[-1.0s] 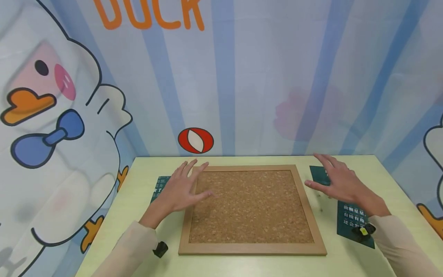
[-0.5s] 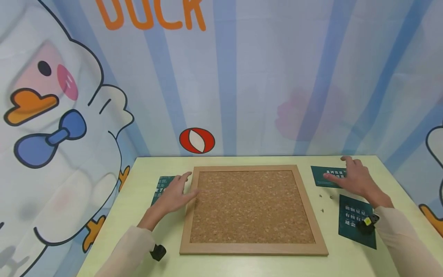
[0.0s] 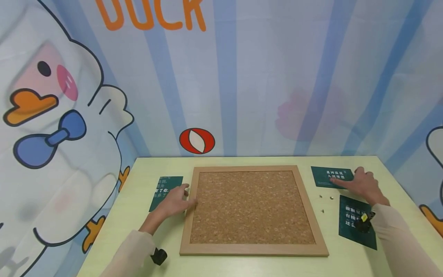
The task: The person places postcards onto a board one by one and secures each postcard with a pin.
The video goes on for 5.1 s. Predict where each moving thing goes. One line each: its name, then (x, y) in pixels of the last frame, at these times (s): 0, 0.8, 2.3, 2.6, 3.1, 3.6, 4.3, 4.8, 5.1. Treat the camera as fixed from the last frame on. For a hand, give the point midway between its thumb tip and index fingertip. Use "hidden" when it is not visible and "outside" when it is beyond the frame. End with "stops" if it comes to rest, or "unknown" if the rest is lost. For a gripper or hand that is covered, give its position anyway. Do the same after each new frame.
dark green landscape postcard: (334, 178) (334, 178) (269, 164) (247, 171) (223, 180) (216, 183) stops
right hand: (336, 175) (340, 176) (273, 158) (252, 164) (230, 172) (222, 177) stops

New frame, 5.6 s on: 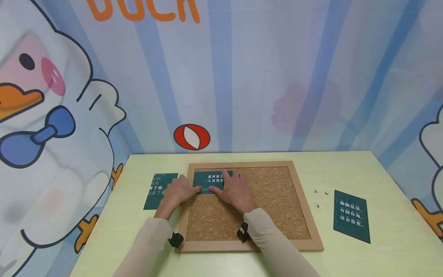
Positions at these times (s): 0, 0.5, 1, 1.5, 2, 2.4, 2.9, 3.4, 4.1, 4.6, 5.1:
small metal pushpin: (316, 191) (316, 191) (316, 191) (316, 191) (316, 191) (315, 191) (315, 190) (315, 190) (289, 180) (249, 176) (234, 172)
right hand: (217, 175) (219, 174) (247, 167) (302, 179) (306, 188) (307, 190) (307, 188) (307, 189) (284, 177) (247, 173) (232, 171)

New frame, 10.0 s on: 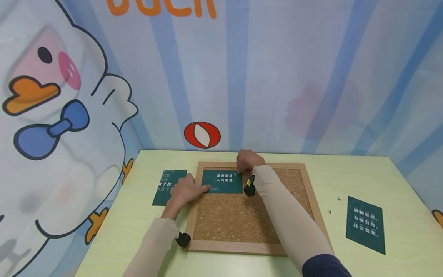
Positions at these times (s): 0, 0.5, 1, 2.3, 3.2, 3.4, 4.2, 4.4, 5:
dark green portrait postcard: (170, 188) (170, 188) (170, 188) (166, 193) (165, 194) (165, 194) (164, 192) (162, 189) (179, 171)
left hand: (204, 183) (202, 184) (176, 179) (165, 191) (165, 192) (165, 192) (164, 189) (164, 184) (180, 169)
right hand: (237, 169) (238, 168) (239, 168) (264, 165) (297, 168) (299, 174) (302, 181) stops

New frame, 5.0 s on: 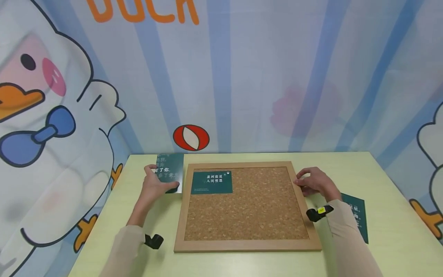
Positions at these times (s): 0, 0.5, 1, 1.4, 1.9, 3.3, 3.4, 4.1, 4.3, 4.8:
dark green portrait postcard: (169, 173) (199, 166) (228, 171) (243, 180) (246, 186) (250, 186) stops
left hand: (170, 171) (199, 164) (226, 168) (240, 176) (239, 180) (245, 183) (245, 184) (238, 181) (238, 181) (236, 169)

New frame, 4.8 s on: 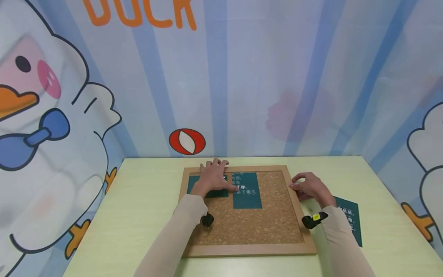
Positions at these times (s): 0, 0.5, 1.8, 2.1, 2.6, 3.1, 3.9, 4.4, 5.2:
small metal pushpin: hidden hidden (319, 197) (315, 190) (293, 175) (270, 172) (255, 174) stops
right hand: (285, 181) (284, 180) (310, 193) (306, 186) (286, 173) (265, 170) (252, 172) stops

